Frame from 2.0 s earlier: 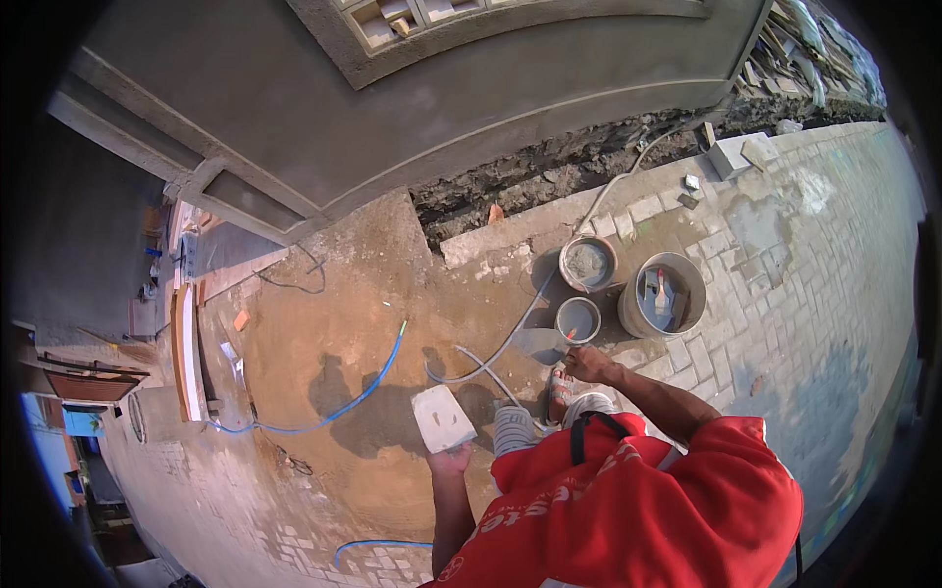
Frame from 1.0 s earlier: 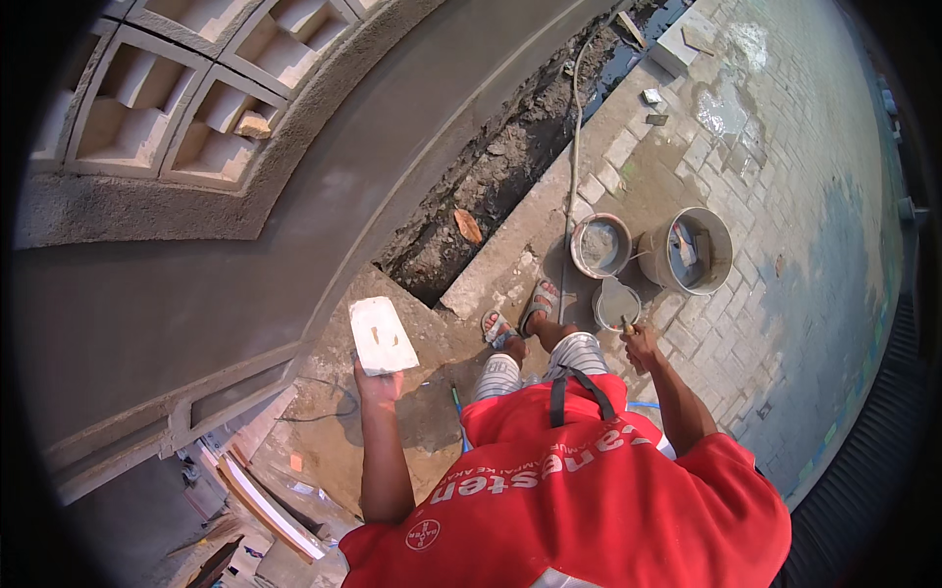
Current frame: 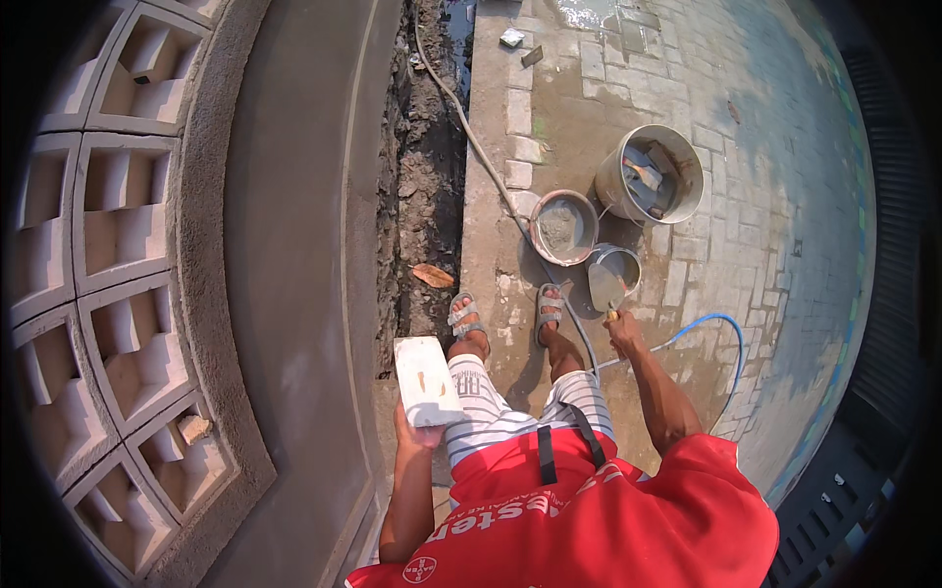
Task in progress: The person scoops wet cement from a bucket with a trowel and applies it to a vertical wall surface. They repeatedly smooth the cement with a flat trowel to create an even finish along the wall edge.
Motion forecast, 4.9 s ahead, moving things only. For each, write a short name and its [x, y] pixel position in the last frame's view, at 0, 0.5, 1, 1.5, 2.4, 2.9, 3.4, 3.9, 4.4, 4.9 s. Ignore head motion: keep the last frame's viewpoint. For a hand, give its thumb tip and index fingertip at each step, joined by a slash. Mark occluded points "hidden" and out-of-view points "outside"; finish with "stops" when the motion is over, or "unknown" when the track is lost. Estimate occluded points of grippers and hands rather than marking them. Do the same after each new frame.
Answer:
white rectangular plastering float: [427, 382] [447, 242] [478, 193] [459, 215] [465, 241] [474, 242] [502, 229] [527, 226] [518, 225] [508, 225]
pointed metal trowel with wooden handle: [606, 293] [591, 262] [574, 265] [582, 233] [567, 231] [559, 235] [567, 241] [566, 247] [535, 231] [553, 225]
left hand: [403, 385]/[418, 370] [430, 237]/[443, 231] [467, 185]/[480, 183] [447, 210]/[459, 206] [452, 239]/[465, 234] [463, 242]/[472, 232] [492, 232]/[502, 221] [519, 224]/[531, 217] [508, 220]/[521, 214] [496, 222]/[509, 215]
right hand: [606, 319]/[610, 318] [597, 289]/[603, 285] [594, 280]/[599, 278] [597, 248]/[600, 245] [578, 242]/[583, 241] [566, 243]/[571, 245] [575, 259]/[574, 260] [571, 276]/[574, 266] [540, 273]/[545, 257] [551, 269]/[557, 252]

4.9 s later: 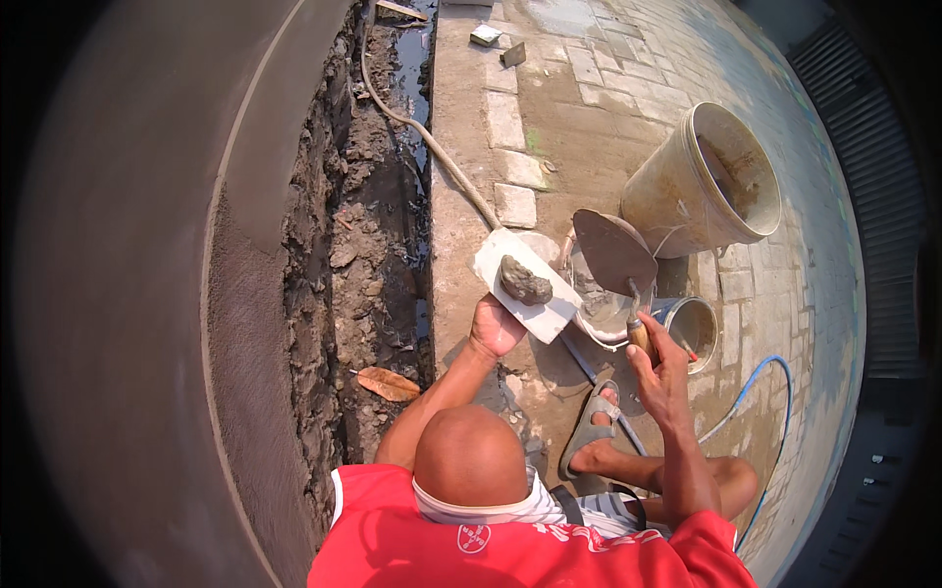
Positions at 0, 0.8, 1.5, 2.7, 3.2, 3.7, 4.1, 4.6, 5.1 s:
white rectangular plastering float: [527, 285] [470, 303] [419, 328] [376, 328] [350, 313] [341, 299] [346, 286] [337, 283] [310, 277]
pointed metal trowel with wooden handle: [623, 268] [631, 285] [624, 301] stops
left hand: [505, 282]/[528, 266] [441, 303]/[464, 280] [386, 334]/[412, 311] [343, 330]/[365, 305] [307, 394]/[308, 366] [292, 452]/[283, 425] [362, 447]/[351, 424] [356, 439]/[346, 420] [367, 448]/[356, 431]
right hand: [635, 351]/[640, 317] [639, 333]/[646, 312] [456, 337]/[437, 331] [399, 335]/[374, 331] [373, 324]/[352, 316] [355, 317]/[343, 296] [361, 306]/[348, 286] [347, 304]/[341, 285] [316, 296]/[316, 275]

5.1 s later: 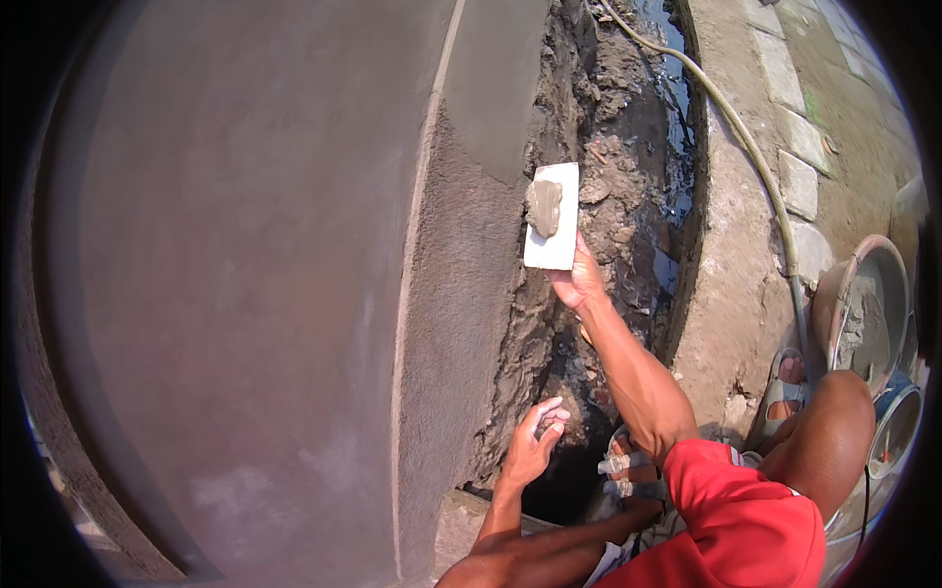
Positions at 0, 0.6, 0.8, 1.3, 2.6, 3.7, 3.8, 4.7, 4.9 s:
white rectangular plastering float: [552, 216] [525, 212] [510, 211] [457, 222] [485, 189] [531, 271] [537, 258] [527, 253] [527, 224]
left hand: [561, 424]/[557, 401] [556, 430]/[555, 409] [558, 430]/[557, 409] [564, 431]/[564, 414] [566, 436]/[566, 415] [576, 436]/[577, 418] stops
right hand: [556, 240]/[560, 214] [523, 232]/[542, 206] [508, 232]/[533, 201] [470, 256]/[484, 211] [496, 207]/[510, 168] [536, 294]/[535, 268] [541, 278]/[543, 253] [531, 272]/[538, 242] [532, 241]/[542, 217]

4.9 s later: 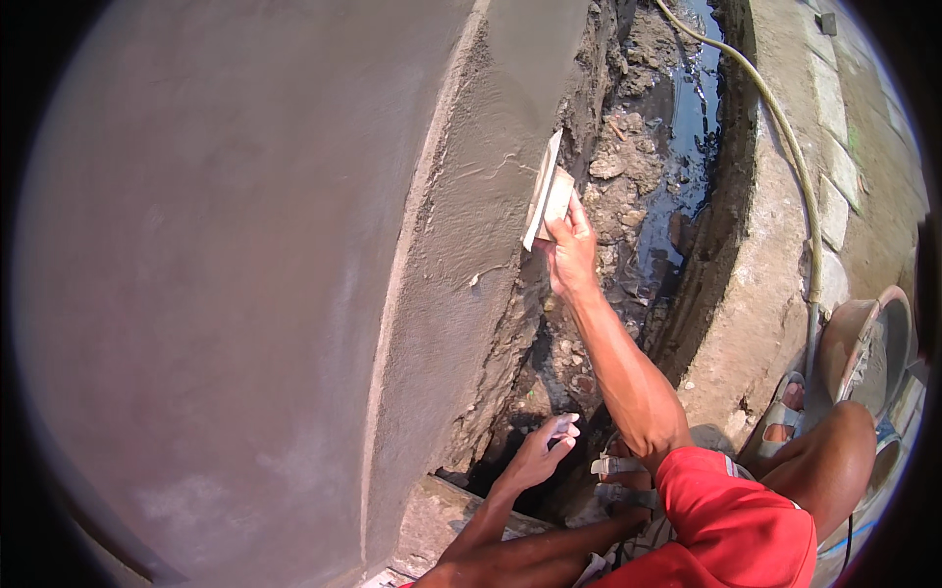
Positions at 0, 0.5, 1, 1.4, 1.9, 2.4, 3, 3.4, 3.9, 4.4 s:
white rectangular plastering float: [546, 191] [417, 272] [570, 166] [528, 145] [456, 159] [555, 205] [419, 277] [543, 205] [404, 277] [532, 276]
right hand: [551, 212]/[563, 187] [452, 306]/[469, 241] [574, 189]/[578, 167] [532, 170]/[555, 141] [485, 195]/[500, 134] [567, 227]/[566, 200] [450, 325]/[471, 263] [545, 228]/[563, 197] [440, 320]/[452, 256] [537, 301]/[545, 269]

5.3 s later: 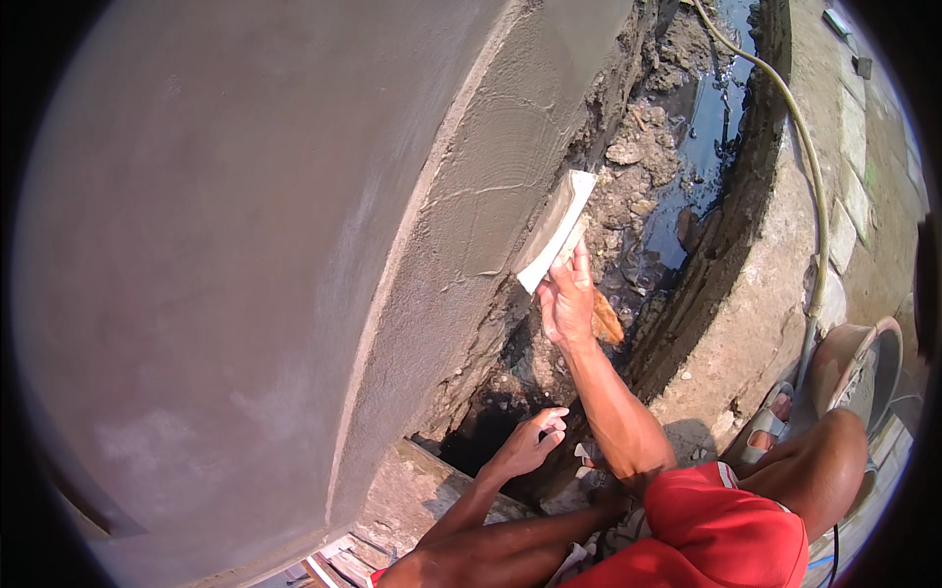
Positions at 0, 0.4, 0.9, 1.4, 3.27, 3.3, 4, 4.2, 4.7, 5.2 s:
white rectangular plastering float: [556, 231] [524, 224] [403, 313] [561, 215] [578, 188] [577, 183] [391, 248] [483, 250] [588, 145] [481, 108]
right hand: [556, 259]/[570, 227] [524, 247]/[550, 218] [430, 347]/[445, 282] [563, 238]/[577, 212] [577, 214]/[588, 187] [580, 205]/[590, 180] [446, 294]/[448, 234] [501, 286]/[504, 231] [593, 171]/[600, 148] [502, 149]/[530, 95]

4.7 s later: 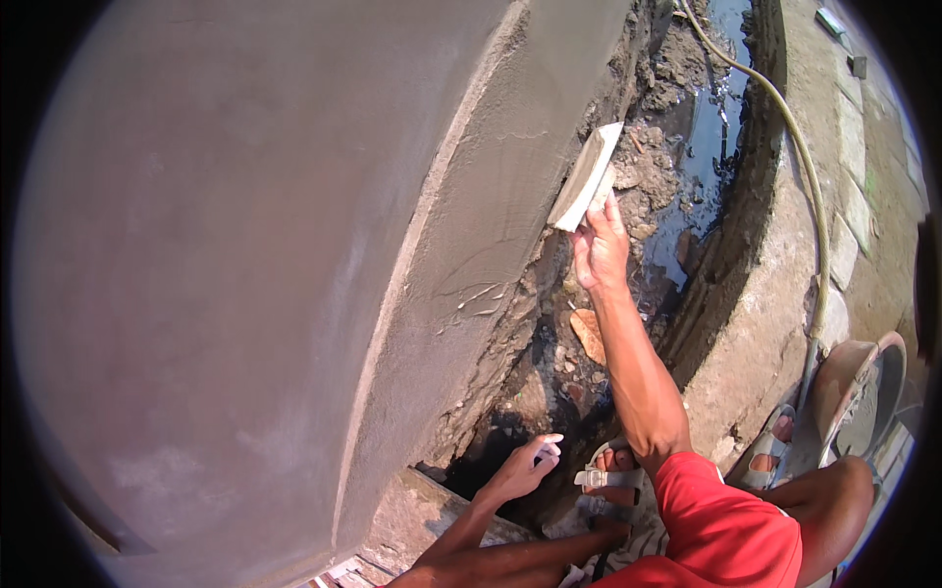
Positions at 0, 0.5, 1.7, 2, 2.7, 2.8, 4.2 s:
white rectangular plastering float: [586, 176] [472, 151] [482, 296] [356, 379] [482, 272] [445, 286] [504, 349]
left hand: [554, 460]/[558, 437] [554, 459]/[558, 437] [556, 471]/[558, 453] [566, 469]/[567, 446] [555, 470]/[560, 450] stops
right hand: [591, 203]/[599, 178] [494, 193]/[522, 135] [483, 330]/[508, 297] [395, 421]/[403, 373] [486, 305]/[519, 267] [455, 326]/[487, 278] [511, 377]/[507, 344]

